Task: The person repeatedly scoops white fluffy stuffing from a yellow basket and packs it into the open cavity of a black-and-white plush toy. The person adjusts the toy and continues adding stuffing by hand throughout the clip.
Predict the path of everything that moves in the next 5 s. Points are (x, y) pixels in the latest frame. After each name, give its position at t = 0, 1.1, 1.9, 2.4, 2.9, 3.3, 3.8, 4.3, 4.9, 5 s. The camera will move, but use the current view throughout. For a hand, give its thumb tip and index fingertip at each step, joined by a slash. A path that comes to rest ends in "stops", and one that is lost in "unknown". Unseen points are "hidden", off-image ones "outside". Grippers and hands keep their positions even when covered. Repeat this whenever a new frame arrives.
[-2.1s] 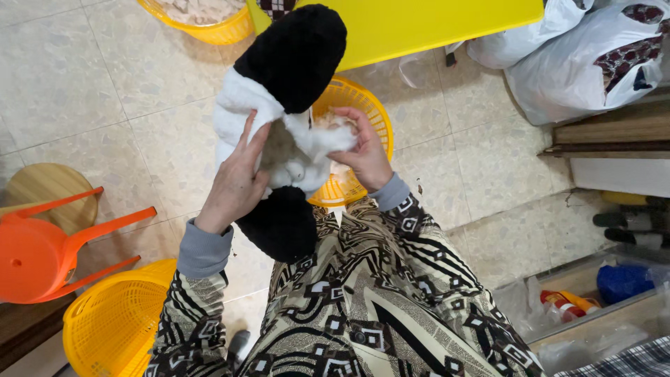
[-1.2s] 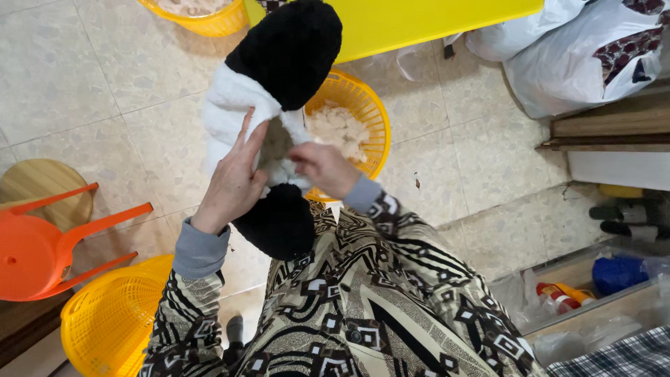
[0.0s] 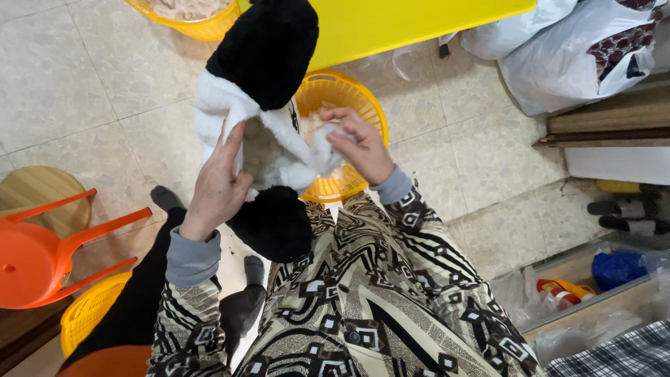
black-and-white plush toy: (251, 128) (236, 134) (269, 127) (272, 131) (261, 130) (251, 128) (268, 133) (230, 130) stops
clump of white stuffing: hidden hidden hidden hidden (279, 170) (288, 146) (295, 152) (363, 113) hidden hidden
left hand: (240, 174)/(240, 119) (229, 181)/(230, 126) (240, 180)/(247, 126) (254, 177)/(268, 124) (252, 177)/(261, 121) (248, 178)/(249, 121) (259, 167)/(248, 118) (236, 181)/(222, 120) (236, 186)/(230, 124) (238, 186)/(233, 122)
right hand: (333, 142)/(335, 145) (311, 147)/(297, 128) (296, 175)/(287, 164) (300, 147)/(288, 128) (284, 187)/(273, 158) (282, 156)/(282, 143) (283, 165)/(288, 151) (352, 117)/(348, 113) (302, 157)/(290, 140) (286, 179)/(262, 164)

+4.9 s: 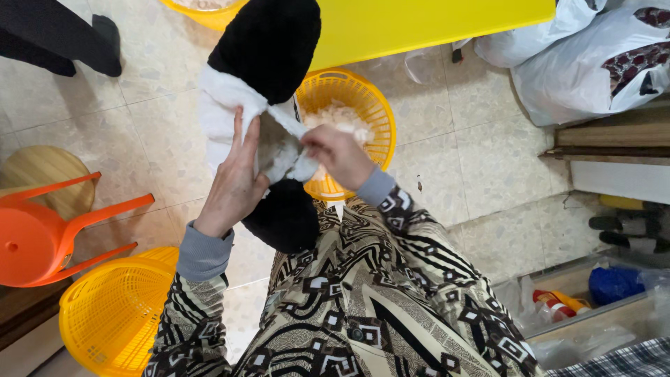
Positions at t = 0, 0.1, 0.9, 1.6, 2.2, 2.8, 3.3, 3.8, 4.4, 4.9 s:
black-and-white plush toy: (253, 124) (257, 123) (274, 121) (254, 121) (258, 124) (288, 134) (280, 126) (235, 130) (274, 135) (276, 133)
clump of white stuffing: hidden hidden (276, 144) (360, 111) hidden hidden hidden hidden hidden hidden
left hand: (253, 177)/(253, 114) (256, 177)/(257, 113) (263, 166)/(257, 112) (254, 175)/(228, 108) (250, 179)/(239, 115) (266, 176)/(268, 115) (265, 171)/(263, 104) (236, 174)/(216, 109) (268, 186)/(264, 123) (269, 181)/(265, 116)
right hand: (318, 153)/(307, 135) (301, 174)/(278, 157) (277, 159)/(285, 158) (356, 128)/(370, 105) (281, 156)/(273, 138) (284, 122)/(287, 114) (312, 145)/(296, 137) (345, 155)/(349, 118) (294, 150)/(286, 131) (294, 154)/(289, 123)

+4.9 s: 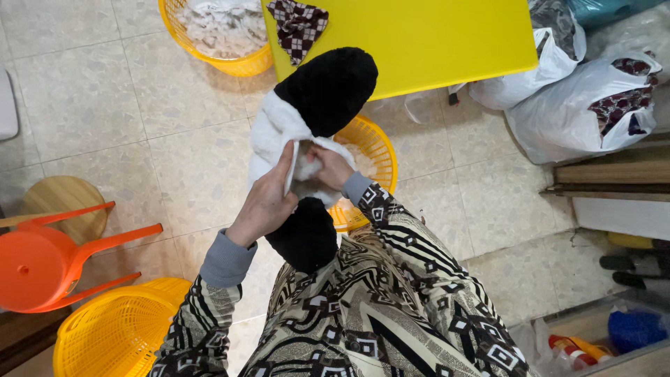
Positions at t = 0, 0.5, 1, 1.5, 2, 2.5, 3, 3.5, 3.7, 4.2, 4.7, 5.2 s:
black-and-white plush toy: (295, 155) (279, 153) (280, 147) (280, 149) (268, 150) (278, 146) (273, 146) (270, 150) (285, 151) (304, 152) (296, 154) (267, 156)
clump of white stuffing: (308, 165) (304, 186) (313, 168) (307, 186) (328, 161) (305, 175) (371, 173) hidden hidden hidden hidden hidden
left hand: (287, 198)/(287, 139) (284, 198)/(272, 138) (277, 190)/(266, 138) (288, 191)/(279, 146) (284, 189)/(265, 138) (288, 189)/(270, 144) (281, 178)/(265, 136) (282, 190)/(264, 141) (294, 195)/(286, 144) (314, 207)/(324, 153) (296, 196)/(297, 141) (276, 195)/(260, 141)
right hand: (308, 176)/(305, 148) (308, 186)/(318, 177) (328, 171)/(340, 165) (300, 190)/(299, 189) (356, 158)/(367, 144) (309, 174)/(316, 161) (384, 162)/(377, 161) (350, 167)/(344, 155) (293, 176)/(290, 156) (313, 182)/(313, 172) (312, 173)/(316, 174) (355, 181)/(357, 160)

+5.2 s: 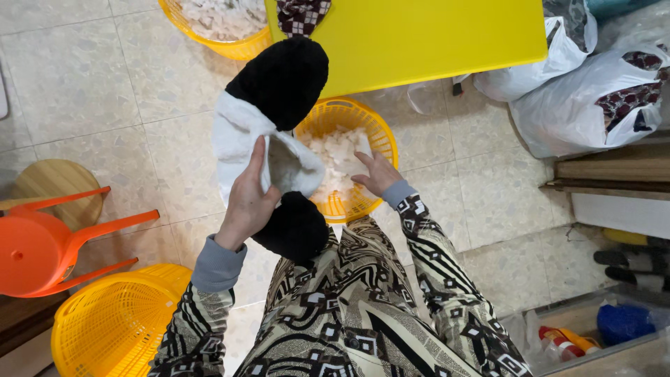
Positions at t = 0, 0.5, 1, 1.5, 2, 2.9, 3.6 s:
black-and-white plush toy: (264, 149) (288, 147) (309, 155) (294, 146) (269, 150) (288, 147) (299, 150)
left hand: (273, 189)/(257, 133) (307, 201)/(296, 143) (320, 204)/(324, 148) (309, 193)/(306, 136) (277, 187)/(262, 129) (302, 197)/(294, 137) (308, 200)/(302, 141)
right hand: (353, 174)/(357, 153) (328, 161)/(321, 143) (344, 181)/(338, 157) (310, 173)/(309, 163) (353, 147)/(357, 151) (304, 168)/(298, 159) (309, 167)/(304, 157)

